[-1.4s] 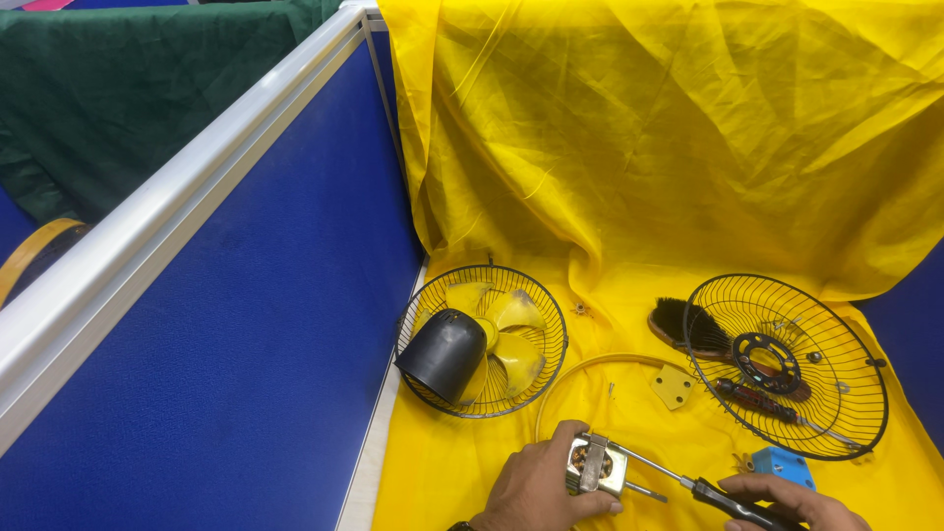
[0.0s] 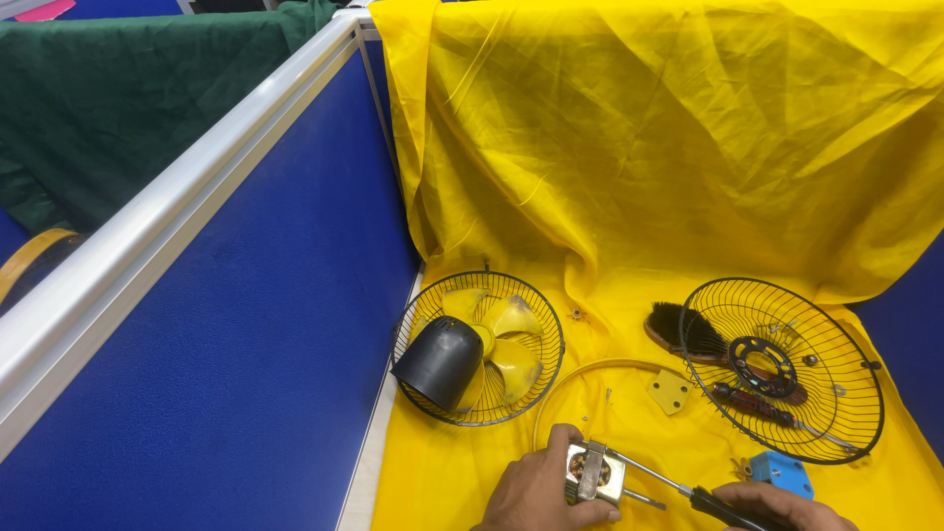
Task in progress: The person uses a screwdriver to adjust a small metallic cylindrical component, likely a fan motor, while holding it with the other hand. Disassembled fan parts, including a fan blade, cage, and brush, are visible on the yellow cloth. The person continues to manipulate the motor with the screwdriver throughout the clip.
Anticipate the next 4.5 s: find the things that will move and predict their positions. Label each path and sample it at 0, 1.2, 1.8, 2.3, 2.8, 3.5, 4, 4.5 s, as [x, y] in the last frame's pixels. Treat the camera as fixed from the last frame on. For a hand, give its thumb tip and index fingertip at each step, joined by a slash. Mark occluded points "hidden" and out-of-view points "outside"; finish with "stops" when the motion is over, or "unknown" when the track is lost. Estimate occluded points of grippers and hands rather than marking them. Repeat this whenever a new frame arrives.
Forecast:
metal fan motor with shaft: [594, 473] [596, 471] [601, 474] [609, 479] [611, 489] stops
black-handled screwdriver: [704, 500] [714, 503] [722, 504] [736, 497] [750, 506] [742, 506] stops
left hand: [612, 519]/[573, 444] [617, 516]/[584, 441] [620, 522]/[587, 448] [630, 496]/[580, 429] [609, 423]/[618, 406] [633, 464]/[626, 460] [613, 399]/[605, 396] [557, 401]/[555, 392]
right hand: [737, 528]/[729, 495] [756, 527]/[743, 498] outside/[756, 499] [769, 529]/[771, 501] outside/[786, 519] outside/[776, 511] stops

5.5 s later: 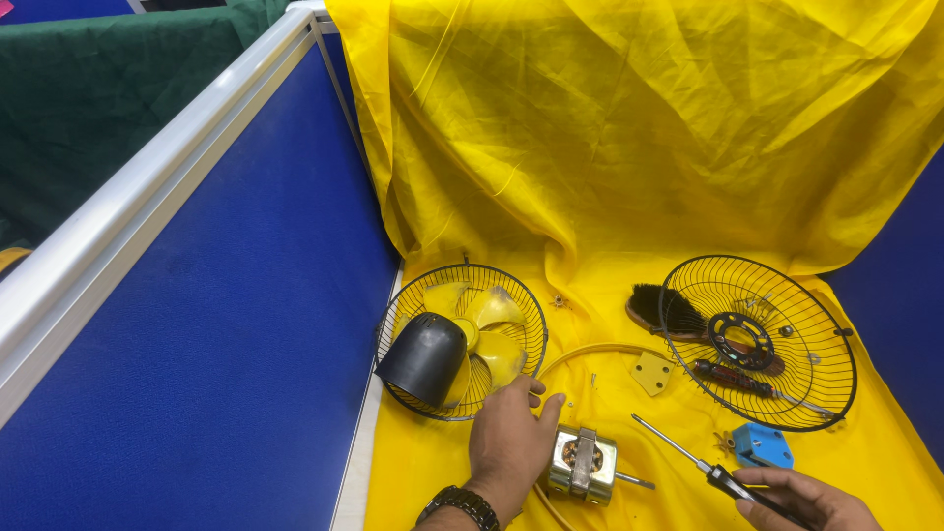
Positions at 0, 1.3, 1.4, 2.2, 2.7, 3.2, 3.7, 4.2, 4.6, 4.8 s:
metal fan motor with shaft: [583, 463] [591, 442] [590, 424] [585, 446] [587, 453] stops
black-handled screwdriver: [715, 475] [721, 472] [720, 471] [717, 471] [703, 478] [687, 478] stops
left hand: [560, 401]/[537, 396] [618, 456]/[576, 414] [618, 440]/[571, 378] [617, 499]/[567, 411] [614, 506]/[567, 414] [610, 509]/[572, 414] [607, 509]/[572, 415] stops
right hand: [746, 507]/[749, 480] [752, 503]/[754, 476] [749, 502]/[752, 476] [751, 505]/[753, 480] [742, 502]/[736, 479] [721, 498]/[715, 474] [722, 498]/[716, 475] [722, 500]/[716, 477] [723, 510]/[717, 479] [719, 506]/[714, 472]

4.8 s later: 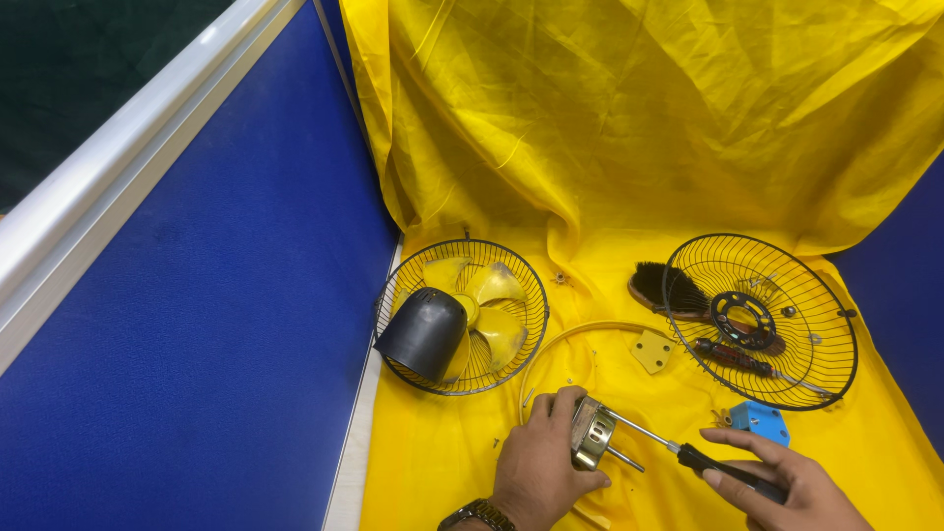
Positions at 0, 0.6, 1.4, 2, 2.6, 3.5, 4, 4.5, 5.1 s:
metal fan motor with shaft: [588, 434] [588, 432] [588, 434] [589, 433] [584, 434] [585, 433] [580, 431] [576, 429] [569, 429]
black-handled screwdriver: [687, 454] [684, 453] [682, 455] [685, 447] [683, 438] [679, 438] [681, 436] [678, 439] [669, 436]
left hand: [604, 488]/[578, 398] [605, 485]/[577, 395] [601, 488]/[574, 389] [600, 488]/[574, 387] [602, 488]/[567, 386] [606, 485]/[567, 391] [600, 484]/[565, 388] [594, 482]/[563, 387] [582, 479]/[557, 384]
right hand: [718, 481]/[714, 448] [710, 488]/[710, 457] [713, 465]/[708, 457] [723, 476]/[725, 449] [720, 456]/[727, 438] [745, 438]/[728, 435] [730, 458]/[728, 438] [721, 472]/[725, 445] [708, 458]/[717, 430]

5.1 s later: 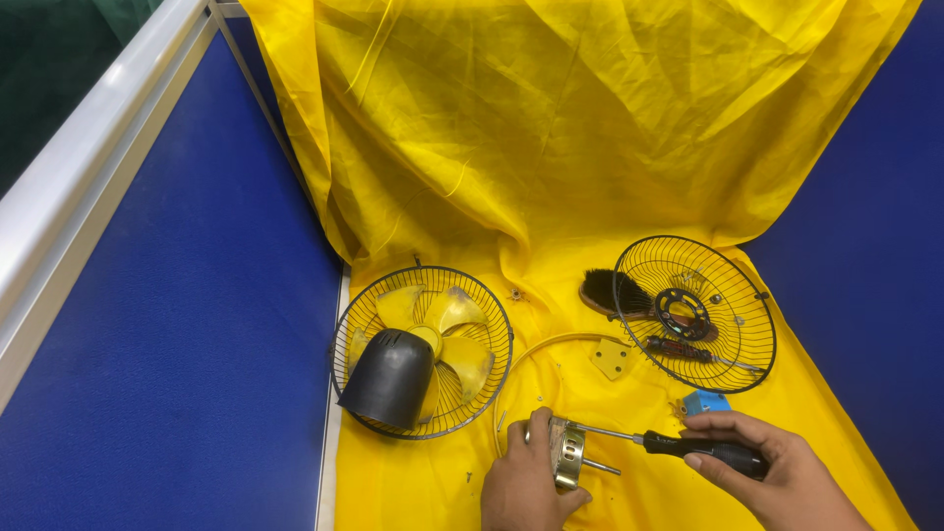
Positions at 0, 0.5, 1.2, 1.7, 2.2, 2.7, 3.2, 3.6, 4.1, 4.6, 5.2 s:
right hand: [695, 459]/[696, 429] [696, 453]/[688, 426] [692, 438]/[680, 401] [688, 438]/[682, 422] [694, 431]/[676, 416] [684, 445]/[682, 409] [687, 454]/[673, 406] [687, 440]/[677, 400] [688, 440]/[674, 401] [692, 432]/[672, 410] [690, 427]/[677, 413]

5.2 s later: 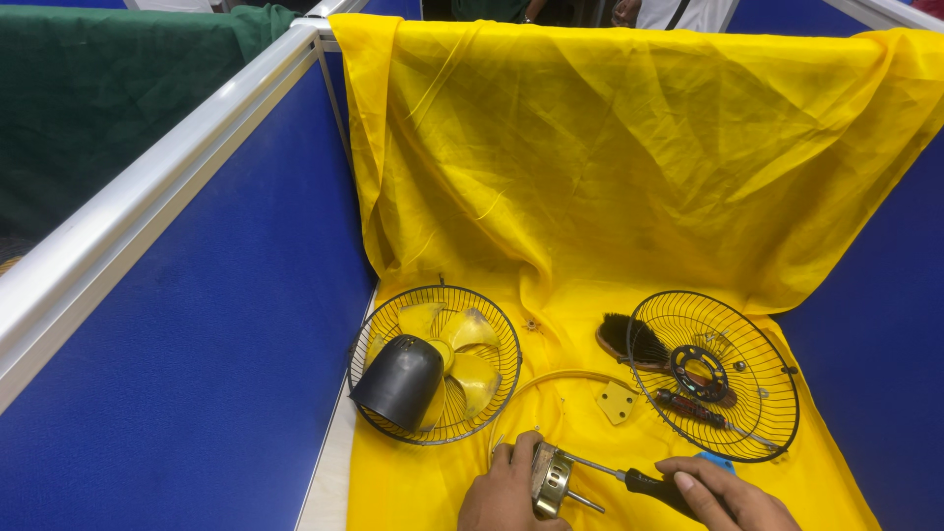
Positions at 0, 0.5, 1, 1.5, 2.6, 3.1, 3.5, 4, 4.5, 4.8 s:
black-handled screwdriver: [636, 479] [636, 484] [634, 484] [631, 488] [632, 469] [638, 466] [638, 465] [640, 459] [643, 478] [636, 487]
right hand: [676, 479]/[667, 463] [667, 514]/[660, 466] [669, 522]/[657, 472] [660, 520]/[644, 491] [664, 498]/[660, 465] [677, 479]/[673, 452] [692, 465]/[686, 467] [684, 474]/[681, 451] [699, 480]/[690, 473] [692, 498]/[687, 495]

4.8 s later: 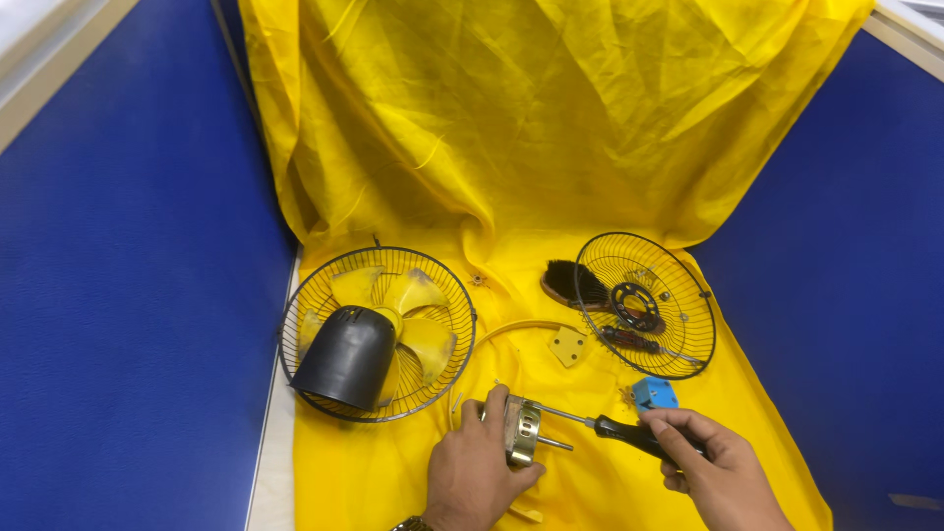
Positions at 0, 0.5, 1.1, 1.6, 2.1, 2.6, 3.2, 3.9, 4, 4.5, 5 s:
right hand: [658, 427]/[650, 426] [657, 425]/[654, 406] [681, 409]/[670, 387] [669, 416]/[667, 399] [668, 430]/[652, 433] [667, 444]/[666, 431] [664, 443]/[654, 423] [648, 451]/[649, 430] [654, 440]/[651, 433] [647, 452]/[649, 426] [655, 440]/[653, 414]

